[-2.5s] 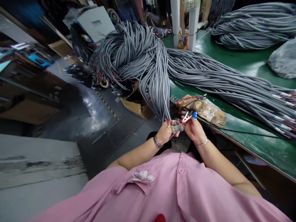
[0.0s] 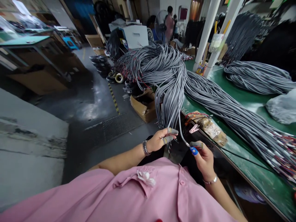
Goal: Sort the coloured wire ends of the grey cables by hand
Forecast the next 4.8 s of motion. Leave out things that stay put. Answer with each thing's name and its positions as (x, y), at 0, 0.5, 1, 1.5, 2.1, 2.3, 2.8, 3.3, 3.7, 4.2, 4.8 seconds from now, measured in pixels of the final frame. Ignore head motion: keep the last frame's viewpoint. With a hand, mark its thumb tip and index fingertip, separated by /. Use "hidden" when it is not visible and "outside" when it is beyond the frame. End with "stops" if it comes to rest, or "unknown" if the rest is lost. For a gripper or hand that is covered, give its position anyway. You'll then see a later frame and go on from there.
grey cable with coloured wire ends: (184, 141) (183, 138) (181, 139) (181, 140) (183, 142) (185, 140) (184, 139) (184, 139) (184, 135) stops
left hand: (173, 139)/(178, 134) (183, 139)/(184, 132) (182, 139)/(184, 130) (181, 140)/(182, 136) (183, 145)/(187, 139) (182, 143)/(184, 140) (185, 141)/(183, 142) (185, 143)/(182, 143) (186, 138)/(182, 140) stops
right hand: (192, 151)/(192, 147) (187, 144)/(188, 138) (178, 141)/(180, 140) (187, 144)/(187, 140) (187, 143)/(187, 142) (191, 141)/(190, 141) (189, 139)/(189, 138) (187, 139)/(186, 140) (188, 137)/(187, 139) (187, 137)/(186, 135) (187, 136)/(187, 137)

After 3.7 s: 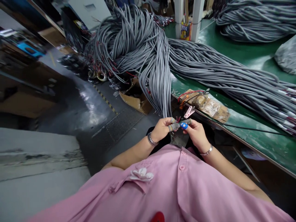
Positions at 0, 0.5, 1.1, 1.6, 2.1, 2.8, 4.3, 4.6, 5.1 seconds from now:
grey cable with coloured wire ends: (178, 123) (176, 123) (177, 124) (177, 123) (176, 130) (177, 130) (181, 126) (180, 124) (181, 123)
left hand: (180, 127)/(177, 128) (179, 125)/(176, 129) (179, 126)/(176, 129) (178, 125)/(174, 128) (173, 133)/(172, 133) (177, 132)/(173, 133) (182, 127)/(179, 129) (182, 125)/(178, 127) (183, 124)/(179, 126)
right hand: (182, 125)/(182, 126) (180, 125)/(180, 123) (181, 124)/(182, 125) (182, 126)/(181, 125) (179, 126)/(180, 120) (186, 121)/(184, 119) (199, 108)/(187, 113) (195, 109)/(187, 112) (193, 109)/(187, 112)

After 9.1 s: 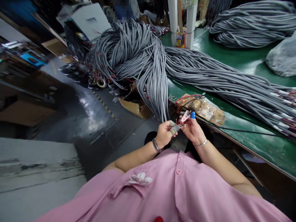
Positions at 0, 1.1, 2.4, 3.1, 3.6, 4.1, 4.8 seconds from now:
left hand: (180, 127)/(177, 130) (181, 126)/(177, 130) (179, 130)/(177, 133) (176, 129)/(175, 133) (177, 131)/(175, 135) (173, 127)/(172, 131) (181, 126)/(178, 130)
right hand: (192, 113)/(186, 116) (189, 115)/(184, 116) (181, 133)/(181, 127) (179, 128)/(179, 130) (175, 127)/(176, 128) (183, 127)/(179, 127) (193, 113)/(184, 118)

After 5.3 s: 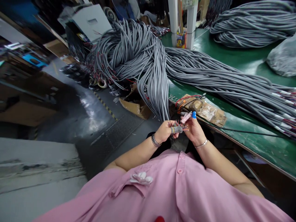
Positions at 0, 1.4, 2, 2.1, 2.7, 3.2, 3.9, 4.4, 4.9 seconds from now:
left hand: (183, 129)/(179, 133) (180, 129)/(176, 134) (180, 128)/(178, 132) (180, 127)/(177, 131) (181, 128)/(178, 131) (179, 129)/(176, 133) (180, 128)/(177, 133) (181, 136)/(179, 137) (178, 129)/(176, 133)
right hand: (193, 113)/(185, 116) (195, 113)/(185, 118) (191, 113)/(185, 117) (190, 113)/(185, 117) (192, 113)/(186, 119) (191, 114)/(185, 117) (194, 114)/(184, 118) (180, 129)/(180, 130) (194, 119)/(184, 123)

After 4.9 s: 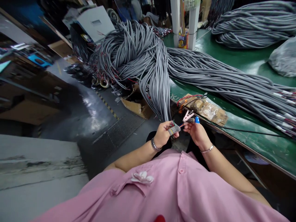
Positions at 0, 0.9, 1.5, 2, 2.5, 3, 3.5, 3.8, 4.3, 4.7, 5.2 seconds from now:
left hand: (179, 127)/(178, 131) (183, 125)/(181, 129) (182, 133)/(181, 134) (181, 130)/(179, 133) (180, 129)/(177, 133) (178, 128)/(176, 133) (177, 127)/(177, 129) (180, 127)/(180, 128) (179, 132)/(178, 129) (178, 137)/(176, 129) unknown
right hand: (195, 118)/(186, 122) (193, 112)/(187, 116) (182, 129)/(181, 129) (183, 129)/(183, 129) (182, 128)/(181, 127) (179, 127)/(180, 127) (189, 123)/(184, 124) (196, 119)/(190, 123) outside outside outside

